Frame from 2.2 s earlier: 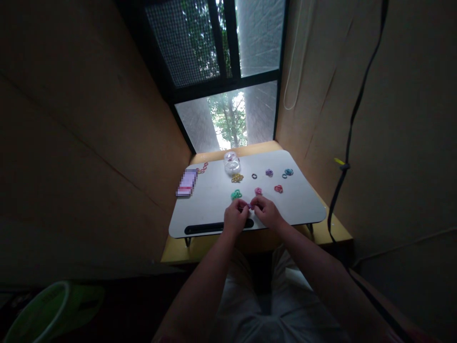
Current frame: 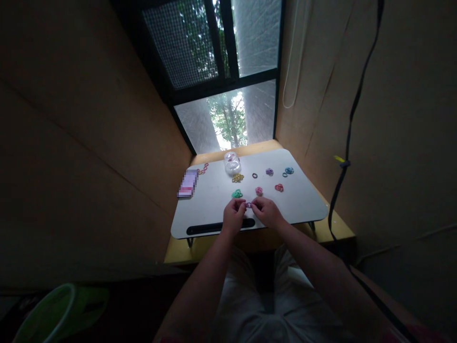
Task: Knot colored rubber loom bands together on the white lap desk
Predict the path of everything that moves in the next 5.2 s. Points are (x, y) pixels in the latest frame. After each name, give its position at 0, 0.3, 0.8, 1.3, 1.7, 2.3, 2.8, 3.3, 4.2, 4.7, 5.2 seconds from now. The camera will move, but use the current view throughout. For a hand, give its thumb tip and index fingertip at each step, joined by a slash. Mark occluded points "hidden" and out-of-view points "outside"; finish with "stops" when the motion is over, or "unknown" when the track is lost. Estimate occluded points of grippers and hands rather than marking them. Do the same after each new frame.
right hand: (252, 205)/(252, 209) (253, 204)/(253, 208) (253, 205)/(252, 205) (253, 206)/(248, 197) (252, 206)/(249, 204) (253, 205)/(250, 206) stops

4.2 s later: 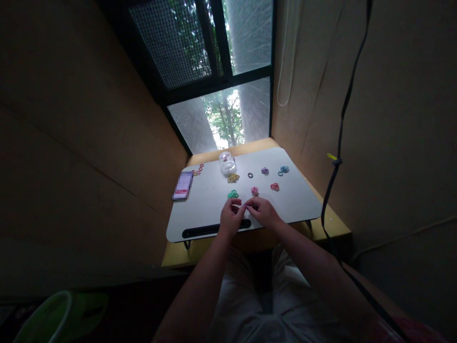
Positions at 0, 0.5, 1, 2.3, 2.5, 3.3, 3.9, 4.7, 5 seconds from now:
pink loom band piece: (245, 205) (245, 205) (245, 205) (264, 201) (264, 201) (257, 204) (253, 200) stops
orange-yellow loom band piece: (196, 172) (196, 172) (196, 172) (196, 172) (196, 172) (196, 172) (199, 175) (202, 177) (217, 188)
purple loom band: (243, 205) (244, 206) (243, 205) (264, 168) (264, 171) hidden hidden hidden hidden
left hand: (245, 206)/(242, 203) (244, 205)/(243, 205) (243, 204)/(243, 205) (264, 165)/(264, 166) (264, 165)/(263, 167) (229, 177)/(228, 177) (205, 179)/(202, 175) (202, 180)/(203, 178) (217, 186)/(217, 184)
right hand: (247, 206)/(244, 206) (247, 207)/(246, 208) (247, 206)/(247, 208) (266, 190)/(267, 194) (265, 190)/(266, 194) (256, 197)/(258, 201) (252, 200)/(254, 204) stops

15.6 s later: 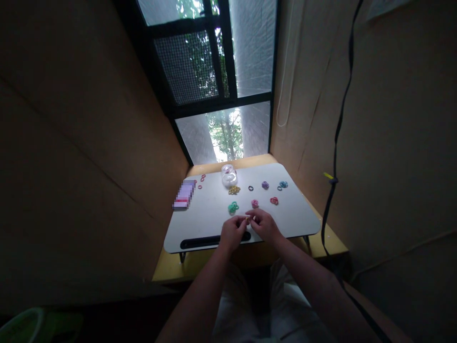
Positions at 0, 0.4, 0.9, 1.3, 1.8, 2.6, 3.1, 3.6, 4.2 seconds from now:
right hand: (251, 219)/(246, 216) (251, 218)/(247, 219) (250, 219)/(247, 220) (250, 219)/(248, 220) (250, 221)/(251, 223) (251, 224)/(253, 225) (248, 221)/(249, 222) (248, 217)/(249, 226) (251, 219)/(250, 221)

